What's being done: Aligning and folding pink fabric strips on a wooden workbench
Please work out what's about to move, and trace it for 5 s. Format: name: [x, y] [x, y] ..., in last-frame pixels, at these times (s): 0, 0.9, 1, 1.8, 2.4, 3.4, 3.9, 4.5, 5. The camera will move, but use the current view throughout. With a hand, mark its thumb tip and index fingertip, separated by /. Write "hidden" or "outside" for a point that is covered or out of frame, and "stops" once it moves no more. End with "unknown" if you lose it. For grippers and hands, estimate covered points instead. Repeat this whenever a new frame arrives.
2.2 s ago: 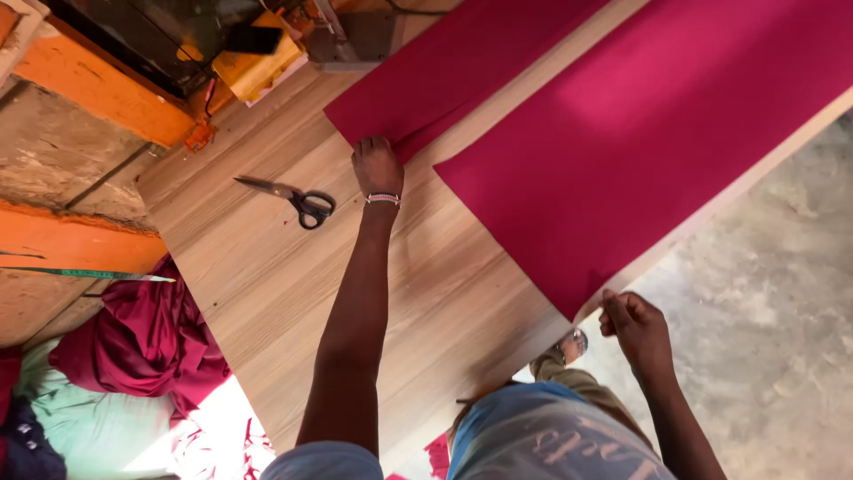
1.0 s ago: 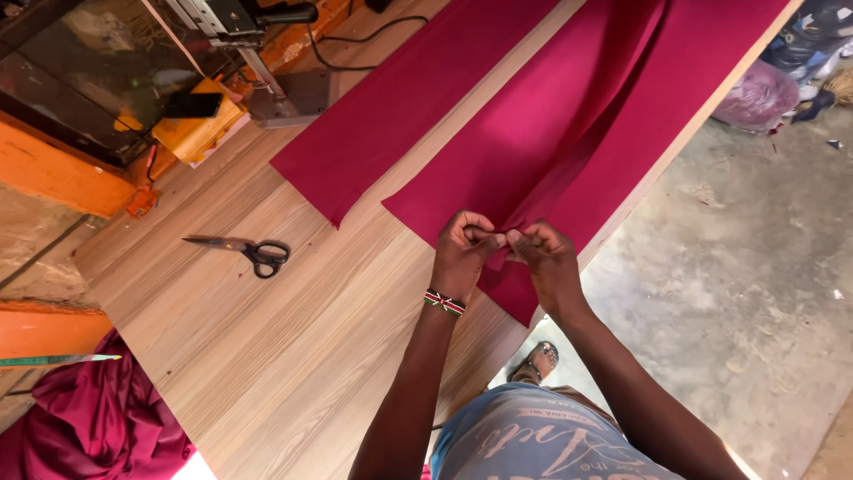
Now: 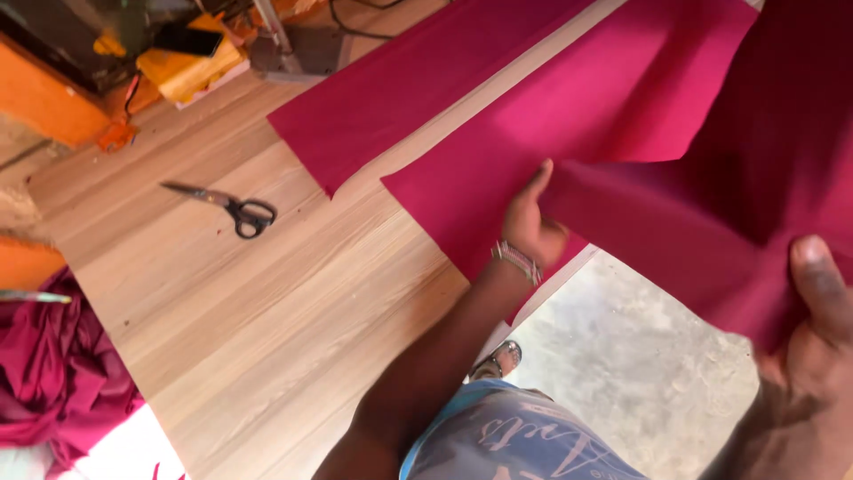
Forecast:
pink fabric strip: [740, 167] [567, 157] [565, 155] [546, 160] [544, 167] [538, 181] [533, 187] [541, 186] [544, 176]
left hand: [550, 166]/[570, 163] [422, 162]/[426, 161] [416, 163]/[416, 162] [397, 177]/[400, 176] [394, 180]/[396, 177] [391, 177]/[395, 179] [390, 180]/[395, 180] [391, 179]/[391, 176] [385, 180]/[385, 177]
right hand: [827, 265]/[822, 246] [565, 311]/[574, 324] [555, 311]/[562, 325] [535, 314]/[532, 319] [526, 318]/[528, 327] [520, 319]/[523, 329] [517, 318]/[524, 334] [517, 318]/[523, 334] [521, 305]/[524, 320]

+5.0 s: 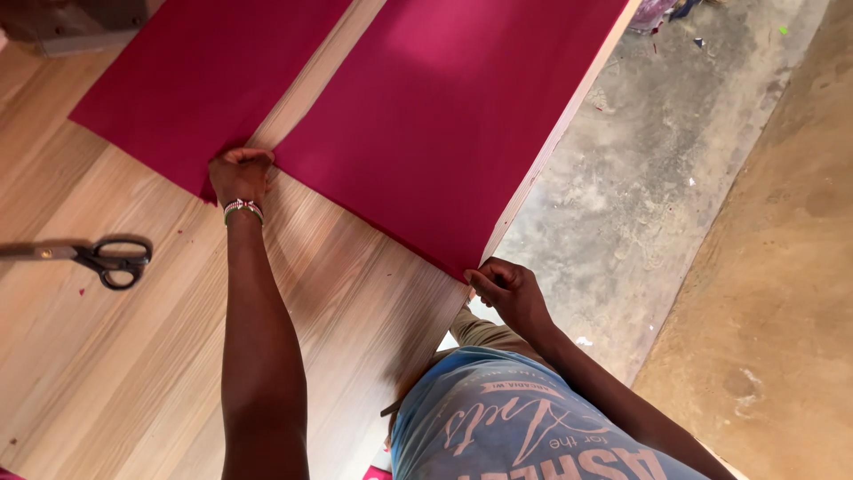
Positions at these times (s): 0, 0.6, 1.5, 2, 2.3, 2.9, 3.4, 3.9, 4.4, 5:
pink fabric strip: [453, 113] [457, 99] [466, 95] [464, 97] [459, 102] [445, 123] [421, 147] [474, 106] [484, 91] [484, 91]
pink fabric strip: [213, 83] [213, 83] [213, 83] [213, 83] [213, 83] [213, 83] [213, 83] [213, 83] [213, 83] [237, 19]
left hand: [271, 160]/[270, 157] [266, 159]/[262, 156] [262, 164]/[258, 160] [263, 163]/[259, 160] [263, 165]/[259, 162] [260, 162]/[256, 159] [254, 163]/[251, 162] [447, 220]/[417, 187] [389, 230]/[376, 214] [189, 178]/[192, 169]
right hand: [466, 274]/[473, 288] [462, 277]/[469, 292] [463, 281]/[469, 297] [456, 282]/[462, 297] [454, 280]/[462, 296] [449, 283]/[458, 302] [453, 273]/[451, 260] [477, 217]/[474, 216] [512, 210]/[508, 205] [527, 232]/[518, 228]

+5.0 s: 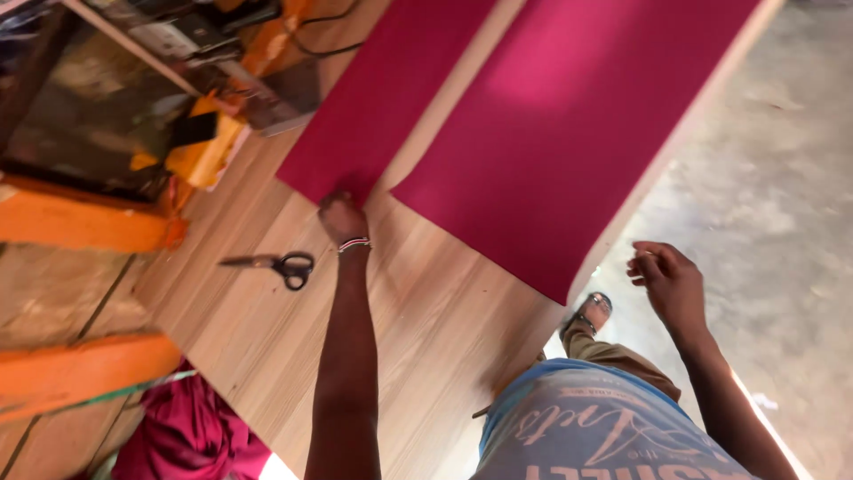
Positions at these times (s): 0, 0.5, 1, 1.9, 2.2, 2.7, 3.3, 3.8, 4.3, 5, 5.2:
pink fabric strip: [380, 96] [437, 73] [822, 161] [687, 150] [599, 120] [558, 162] [547, 176] [540, 179] [533, 186] [540, 170] [542, 166]
left hand: [349, 212]/[351, 205] [366, 183]/[360, 185] [574, 259]/[567, 248] [427, 194]/[425, 192] [392, 178]/[389, 178] [391, 171]/[386, 173] [392, 173]/[387, 176] [387, 181]/[385, 179] stops
right hand: [646, 256]/[636, 252] [692, 301]/[689, 293] [658, 283]/[645, 265] [633, 298]/[628, 309] [564, 279]/[566, 277] [561, 292]/[559, 286] [561, 294]/[562, 291] [569, 293]/[566, 297] [565, 292]/[568, 297] stops

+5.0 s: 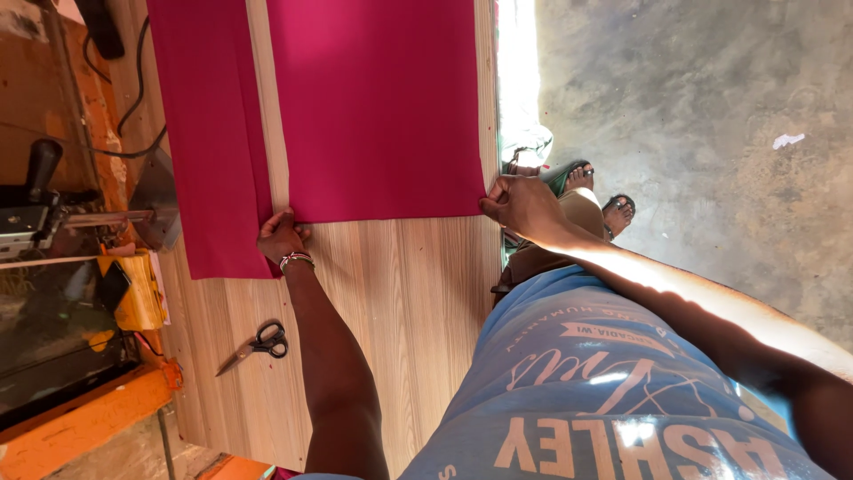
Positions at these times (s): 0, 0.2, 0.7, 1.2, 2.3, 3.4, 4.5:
pink fabric strip: [378, 111] [380, 104] [378, 94] [382, 60] [385, 39] stops
pink fabric strip: [213, 140] [213, 140] [213, 140] [213, 140] [205, 53] outside outside
left hand: [290, 209]/[286, 212] [291, 208]/[286, 212] [293, 210]/[288, 213] [272, 230]/[265, 232] [250, 258]/[240, 258] [208, 189]/[216, 183] [262, 152]/[261, 149]
right hand: [479, 206]/[493, 211] [479, 206]/[492, 209] [478, 205]/[492, 207] [481, 205]/[494, 210] [503, 172]/[504, 178] [442, 163]/[435, 165] [574, 78]/[590, 114]

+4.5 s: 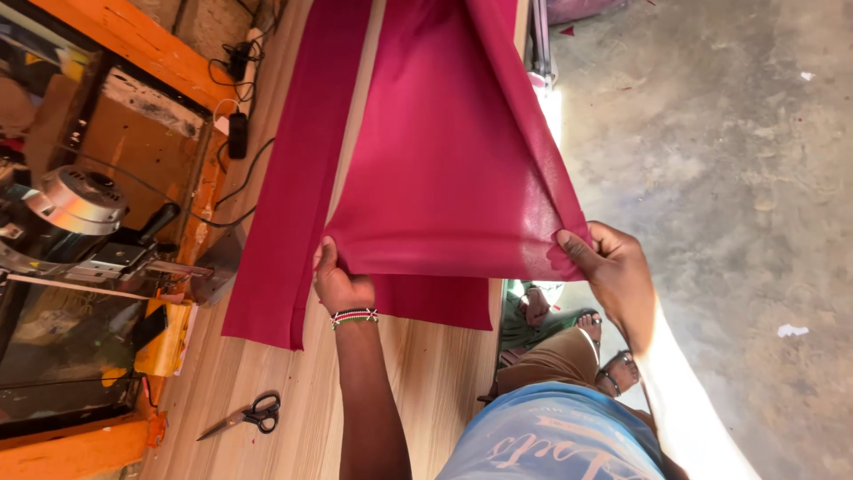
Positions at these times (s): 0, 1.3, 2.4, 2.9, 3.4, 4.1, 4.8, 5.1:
pink fabric strip: [446, 153] [410, 234] [426, 210] [433, 211] [437, 210] [432, 223] [436, 214] [440, 202]
left hand: [325, 240]/[324, 238] [304, 302]/[304, 297] [312, 308]/[314, 303] [321, 306]/[317, 304] [323, 305]/[318, 303] [323, 307]/[319, 305] [321, 309]/[314, 310] [315, 310]/[307, 308]
right hand: [555, 233]/[564, 258] [495, 321]/[497, 315] [486, 332]/[485, 334] [493, 333]/[492, 337] [490, 330]/[495, 336] [485, 330]/[495, 338] [485, 334]/[495, 351] [481, 333]/[491, 351]

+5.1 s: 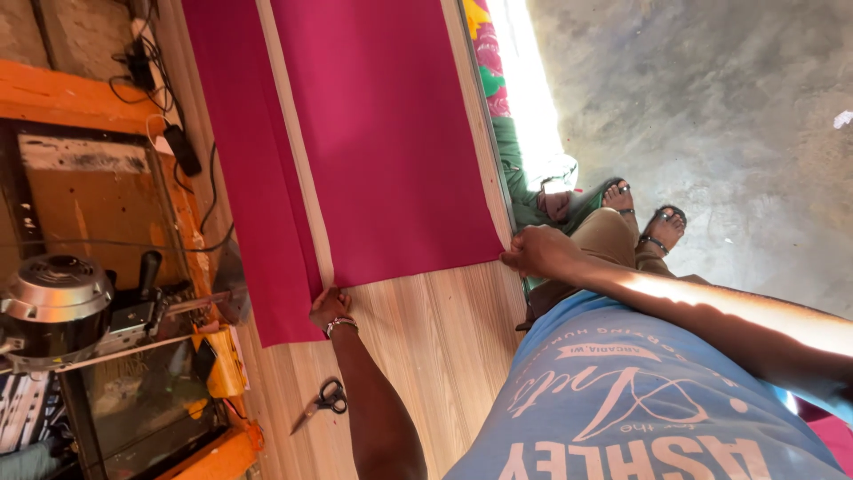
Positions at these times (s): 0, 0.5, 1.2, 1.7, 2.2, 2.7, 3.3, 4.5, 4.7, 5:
pink fabric strip: [386, 144] [369, 135] [369, 135] [369, 135] [369, 135] [369, 135] [369, 135] hidden hidden hidden
pink fabric strip: [260, 176] [260, 176] [254, 165] [261, 175] [270, 147] [441, 72] [417, 122] [398, 167] [399, 172] [400, 179]
left hand: [338, 287]/[330, 288] [319, 314]/[303, 317] [309, 315]/[304, 319] [272, 300]/[268, 302] [307, 249]/[295, 255] [458, 207]/[452, 208] [317, 268]/[317, 269] [336, 277]/[339, 286] stops
right hand: [501, 255]/[518, 269] [517, 248]/[530, 263] [524, 235]/[531, 244] [517, 229]/[521, 236] [481, 225]/[479, 226] [451, 188]/[453, 179] [546, 204]/[544, 207] [507, 249]/[507, 244] [505, 252]/[507, 248] [506, 253]/[509, 252]

